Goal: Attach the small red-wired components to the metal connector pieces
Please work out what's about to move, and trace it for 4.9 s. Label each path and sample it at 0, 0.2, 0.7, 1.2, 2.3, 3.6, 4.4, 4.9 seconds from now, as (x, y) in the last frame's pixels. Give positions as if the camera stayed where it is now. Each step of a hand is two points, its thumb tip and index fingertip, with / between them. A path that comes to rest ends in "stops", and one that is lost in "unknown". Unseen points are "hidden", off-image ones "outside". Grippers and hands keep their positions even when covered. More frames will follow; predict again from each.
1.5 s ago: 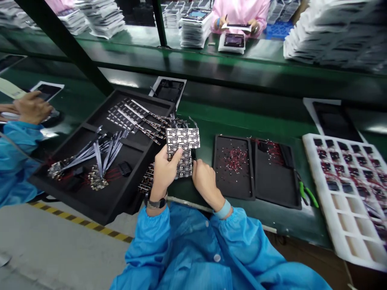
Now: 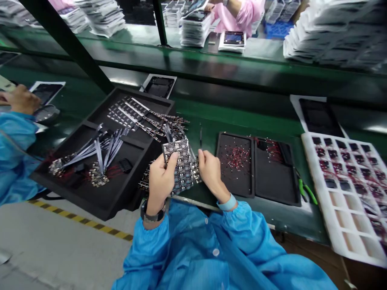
circuit board panel of connector pieces: (180, 165) (177, 165) (188, 163) (195, 157) (184, 152) (175, 174) (110, 127) (118, 130)
left hand: (176, 153)/(179, 158) (173, 153)/(177, 158) (182, 148)/(187, 154) (189, 150)/(193, 157) (179, 152)/(182, 163) (162, 154)/(162, 171) (83, 111)/(86, 117) (105, 127)/(99, 125)
right hand: (200, 152)/(200, 162) (192, 162)/(196, 167) (204, 155)/(198, 173) (203, 154)/(205, 166) (193, 162)/(196, 165) (198, 151)/(205, 163) (200, 158)/(201, 160) (204, 160)/(204, 162)

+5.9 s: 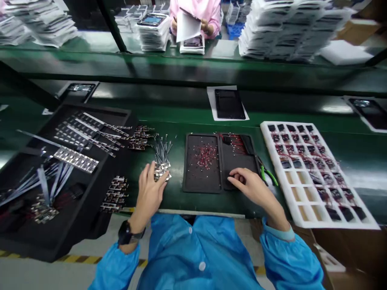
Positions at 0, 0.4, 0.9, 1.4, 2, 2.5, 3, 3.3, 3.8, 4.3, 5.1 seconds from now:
metal connector piece with ribbon cable: hidden hidden hidden (156, 161) (189, 144) (195, 150) (193, 151) (194, 151) (194, 152) (193, 153) (193, 156)
left hand: (162, 184)/(168, 173) (157, 174)/(157, 164) (160, 169)/(160, 163) (160, 161)/(160, 160) (190, 148)/(192, 149) (195, 152)/(195, 156) (191, 151)/(188, 146) (193, 153)/(190, 149) (193, 153)/(190, 150) (193, 154)/(190, 152) (194, 157)/(191, 154)
right hand: (229, 177)/(229, 176) (230, 145)/(230, 142) (226, 137)/(227, 137) (226, 132)/(226, 133) (199, 147)/(200, 148) (196, 154)/(197, 156) (198, 153)/(198, 155) (196, 154)/(197, 157) (195, 155)/(196, 158) (194, 157)/(195, 160) (193, 160)/(195, 162)

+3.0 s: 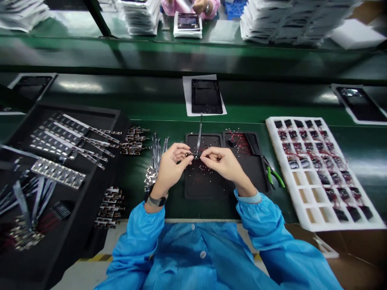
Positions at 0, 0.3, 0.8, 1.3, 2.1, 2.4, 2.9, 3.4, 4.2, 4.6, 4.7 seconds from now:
metal connector piece with ribbon cable: (196, 156) (197, 156) (197, 157) (196, 158) (197, 162) (196, 163) (176, 148) (173, 148) (197, 169) stops
left hand: (194, 157)/(190, 151) (196, 158)/(192, 154) (196, 158)/(193, 155) (196, 160)/(193, 156) (197, 164)/(193, 160) (198, 164)/(193, 160) (177, 150)/(170, 140) (174, 150)/(170, 144) (194, 168)/(199, 166) (196, 170)/(199, 170) (196, 170)/(199, 171)
right hand: (202, 159)/(202, 161) (200, 161)/(201, 163) (198, 161)/(200, 163) (198, 163)/(199, 165) (197, 167)/(198, 167) (198, 165)/(199, 166) (192, 176)/(193, 178) (200, 168)/(198, 167) (199, 171)/(200, 173) (200, 176)/(201, 176) (200, 176)/(201, 176)

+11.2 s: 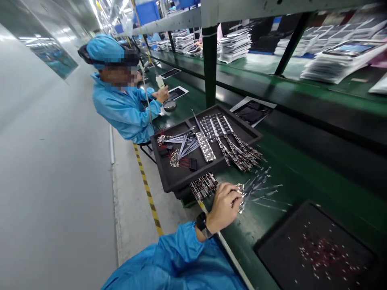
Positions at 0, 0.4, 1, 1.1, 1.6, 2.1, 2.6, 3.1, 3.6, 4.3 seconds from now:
metal connector piece with ribbon cable: hidden (249, 206) (307, 223) (307, 224) (305, 228) (303, 227) (302, 228) stops
left hand: (241, 199)/(243, 200) (263, 209)/(264, 211) (313, 219)/(303, 214) (312, 222)/(302, 216) (316, 228)/(302, 222) (314, 229)/(299, 223) (313, 230)/(300, 224) stops

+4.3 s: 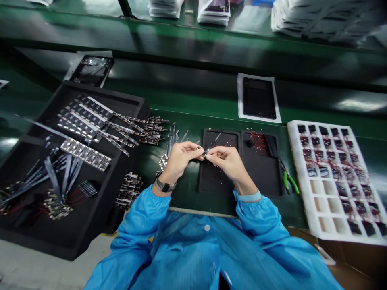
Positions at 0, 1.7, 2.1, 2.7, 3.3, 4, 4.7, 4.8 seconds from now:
metal connector piece with ribbon cable: (204, 153) (189, 135) (191, 140) (207, 160) (206, 163) (205, 167) (206, 158) (209, 146)
left hand: (206, 151)/(202, 151) (189, 138)/(191, 134) (193, 142)/(193, 137) (206, 158)/(210, 156) (205, 161)/(210, 162) (205, 165)/(205, 164) (206, 159)/(204, 156) (209, 149)/(213, 140)
right hand: (205, 157)/(206, 158) (193, 142)/(192, 137) (223, 152)/(224, 152) (210, 162)/(211, 164) (207, 164)/(209, 167) (205, 168)/(207, 170) (222, 154)/(221, 149) (254, 140)/(251, 138)

